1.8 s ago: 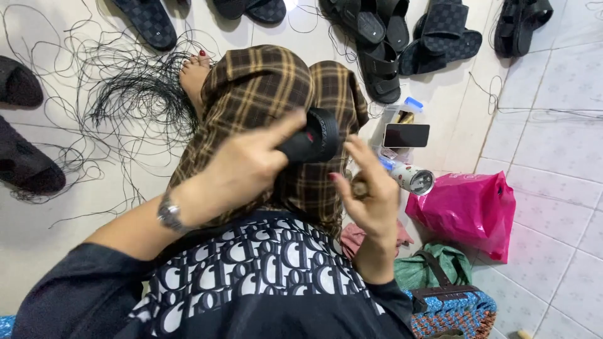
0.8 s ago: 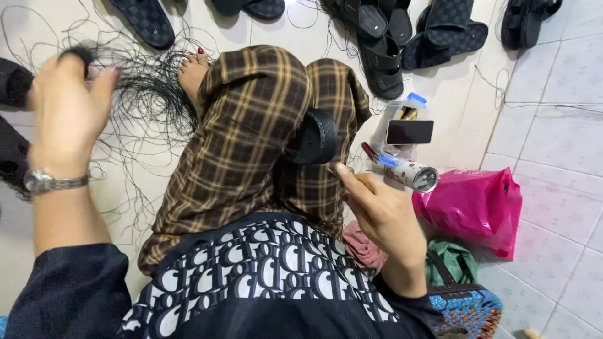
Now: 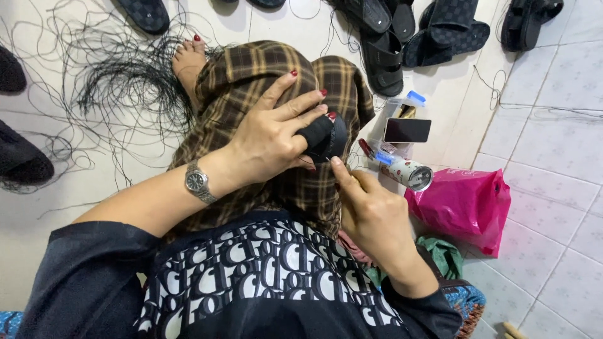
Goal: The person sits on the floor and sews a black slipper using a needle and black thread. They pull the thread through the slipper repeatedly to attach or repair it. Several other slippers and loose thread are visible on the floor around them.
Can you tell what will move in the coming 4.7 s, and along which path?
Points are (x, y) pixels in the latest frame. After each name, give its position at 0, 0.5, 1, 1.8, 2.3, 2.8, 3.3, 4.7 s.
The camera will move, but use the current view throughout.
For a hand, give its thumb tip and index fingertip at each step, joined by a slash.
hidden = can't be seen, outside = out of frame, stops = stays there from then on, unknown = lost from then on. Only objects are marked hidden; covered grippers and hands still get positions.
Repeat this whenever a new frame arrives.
black slipper: (326, 137) (319, 155) (319, 155) (322, 148) (318, 150) (318, 148) (319, 145) (309, 148)
wooden-handled sewing awl: (345, 176) (331, 196) (326, 183) (365, 205) (347, 206) (402, 195) (343, 191) (346, 193)
black sewing thread strand: hidden hidden (308, 177) (327, 190) (323, 186) (319, 181) (315, 176) (255, 150)
left hand: (317, 161)/(300, 143) (293, 196)/(266, 193) (298, 179)/(299, 168) (310, 174)/(309, 160) (262, 170)/(251, 165) (286, 182)/(275, 180) (308, 166)/(285, 171) (81, 80)/(78, 90)
right hand: (346, 196)/(335, 158) (333, 203)/(330, 184) (330, 191)/(330, 180) (338, 205)/(340, 204) (342, 196)/(344, 197) (410, 198)/(413, 184) (318, 186)/(334, 167) (348, 204)/(337, 181)

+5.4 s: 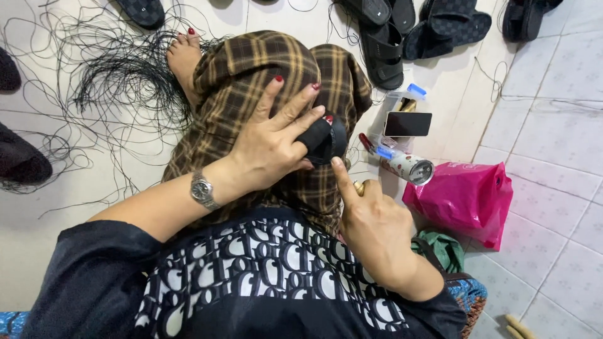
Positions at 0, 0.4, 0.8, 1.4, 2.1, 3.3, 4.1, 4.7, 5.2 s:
black slipper: (326, 139) (322, 138) (316, 150) (316, 150) (314, 151) (322, 151) (318, 152) stops
wooden-handled sewing awl: (356, 186) (342, 176) (330, 179) (323, 185) (347, 209) (348, 218) (357, 210) (344, 223) (341, 220)
black sewing thread strand: hidden hidden hidden (309, 191) (313, 204) (318, 195) (309, 195) (303, 194) (290, 199)
left hand: (313, 166)/(300, 146) (317, 163)/(303, 140) (303, 180)/(278, 172) (297, 191)/(299, 178) (302, 180)/(305, 162) (303, 178)/(309, 153) (289, 197)/(277, 190) (280, 191)/(269, 177) (275, 223)/(257, 224)
right hand: (348, 201)/(336, 160) (344, 187)/(327, 163) (333, 194)/(325, 174) (324, 193)/(325, 183) (315, 217)/(323, 210) (323, 208)/(324, 205) (335, 209)/(328, 203) (315, 222)/(331, 195) (310, 219)/(301, 206)

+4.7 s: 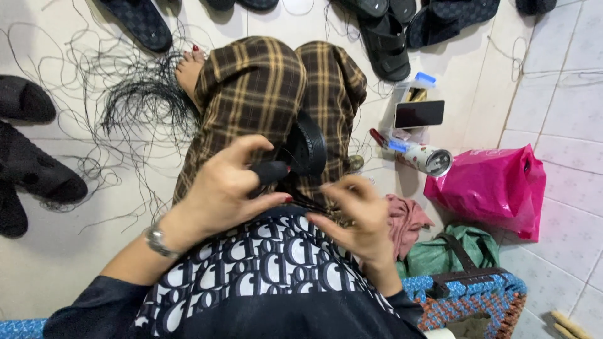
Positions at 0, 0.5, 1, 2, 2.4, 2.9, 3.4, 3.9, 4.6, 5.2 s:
black slipper: (305, 146) (305, 146) (305, 146) (305, 144) (307, 140) (304, 147) (304, 147) (304, 147) (323, 144) (324, 143)
wooden-handled sewing awl: (347, 216) (342, 212) (497, 190) (345, 179) (346, 191) (332, 230) (354, 220) (345, 193) (358, 195) (334, 176)
black sewing thread strand: (303, 190) (289, 195) (296, 190) (308, 182) (313, 173) (306, 202) (268, 167) (252, 150) hidden hidden
left hand: (280, 188)/(269, 176) (274, 219)/(259, 221) unknown
right hand: (318, 217)/(332, 189) (312, 214)/(301, 201) (488, 174)/(538, 166) (317, 164)/(324, 155) (321, 174)/(324, 180) (316, 230)/(318, 216) (336, 217)/(325, 194) (344, 204)/(332, 179) (344, 207)/(337, 169) (333, 185)/(322, 166)

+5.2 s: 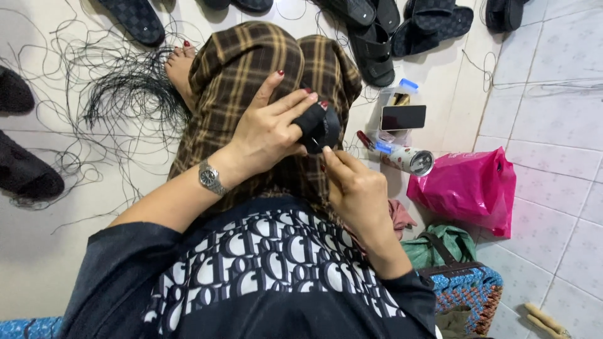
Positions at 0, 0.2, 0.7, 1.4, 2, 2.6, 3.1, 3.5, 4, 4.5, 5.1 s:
black slipper: (320, 128) (309, 132) (309, 132) (309, 132) (309, 135) (316, 133) (304, 132) (304, 132) (305, 126) (306, 130) (306, 132)
wooden-handled sewing awl: (330, 160) (327, 175) (324, 172) (323, 173) (355, 204) (376, 186) (391, 211) (408, 186) (342, 176) (348, 185) (349, 199)
black sewing thread strand: hidden hidden (292, 170) (310, 171) (320, 178) (339, 180) (313, 168) (287, 155) (309, 162) (312, 173) (306, 185)
left hand: (308, 150)/(300, 125) (289, 166)/(269, 169) (281, 169)/(264, 175) (286, 181)/(301, 178) (298, 165)/(306, 138) (312, 168)/(309, 148) (231, 140)/(235, 116) (243, 145)/(248, 124) (301, 150)/(274, 156) (294, 163)/(264, 169) (294, 165)/(275, 162)
right hand: (329, 169)/(319, 150) (324, 184)/(325, 168) (323, 182)/(328, 175) (327, 180)/(323, 171) (333, 203)/(334, 185) (353, 190)/(356, 188) (399, 189)/(414, 206) (416, 196)/(416, 183) (310, 166)/(314, 170) (317, 182)/(319, 182) (319, 198)/(320, 198)

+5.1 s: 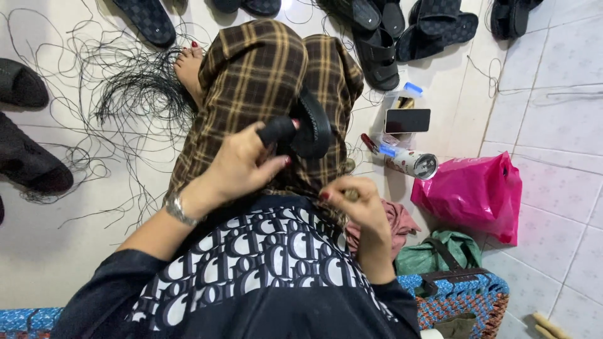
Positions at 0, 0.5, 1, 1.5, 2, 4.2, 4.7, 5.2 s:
wooden-handled sewing awl: (351, 195) (345, 166) (346, 167) (344, 162) (333, 172) (403, 188) (344, 175) (342, 175)
black sewing thread strand: (307, 179) (258, 147) hidden hidden hidden hidden (315, 157) (265, 150)
left hand: (296, 159)/(278, 156) (88, 117)/(51, 112) (308, 159)/(302, 131) (324, 153)/(309, 132) (291, 171)/(269, 173) (266, 160)/(268, 145) (302, 146)/(288, 152) (117, 96)/(98, 100)
right hand: (320, 193)/(322, 193) (344, 171)/(328, 152) (345, 183)/(328, 151) (346, 173)/(330, 150) (333, 185)/(326, 165) (421, 185)/(422, 166) (318, 164)/(318, 170) (346, 187)/(330, 159)

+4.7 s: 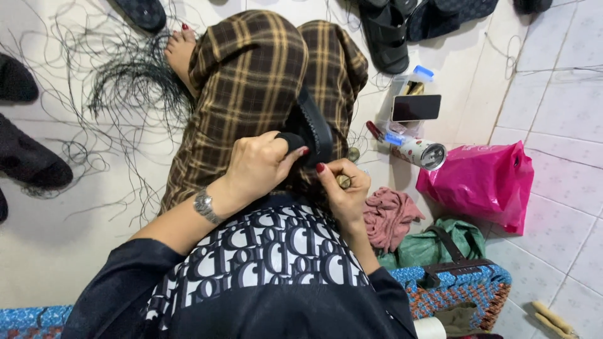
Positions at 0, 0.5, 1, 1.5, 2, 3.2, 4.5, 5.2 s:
black slipper: (310, 130) (302, 134) (316, 134) (321, 132) (317, 134) (318, 146) (313, 135) (312, 137)
wooden-handled sewing awl: (344, 181) (341, 183) (353, 182) (346, 170) (334, 165) (353, 194) (363, 208) (371, 197)
black sewing thread strand: (313, 162) (262, 147) hidden hidden hidden hidden (324, 189) (331, 184)
left hand: (299, 150)/(284, 156) (98, 98)/(78, 103) (313, 173)/(304, 141) (315, 164)/(303, 144) (318, 166)/(297, 142) (297, 192)/(308, 178) (305, 168)/(308, 128) (297, 169)/(292, 161)
right hand: (317, 169)/(317, 176) (345, 194)/(328, 167) (343, 195)/(333, 161) (348, 181)/(330, 161) (338, 176)/(326, 162) (358, 212)/(335, 179) (329, 205)/(330, 202) (353, 194)/(341, 193)

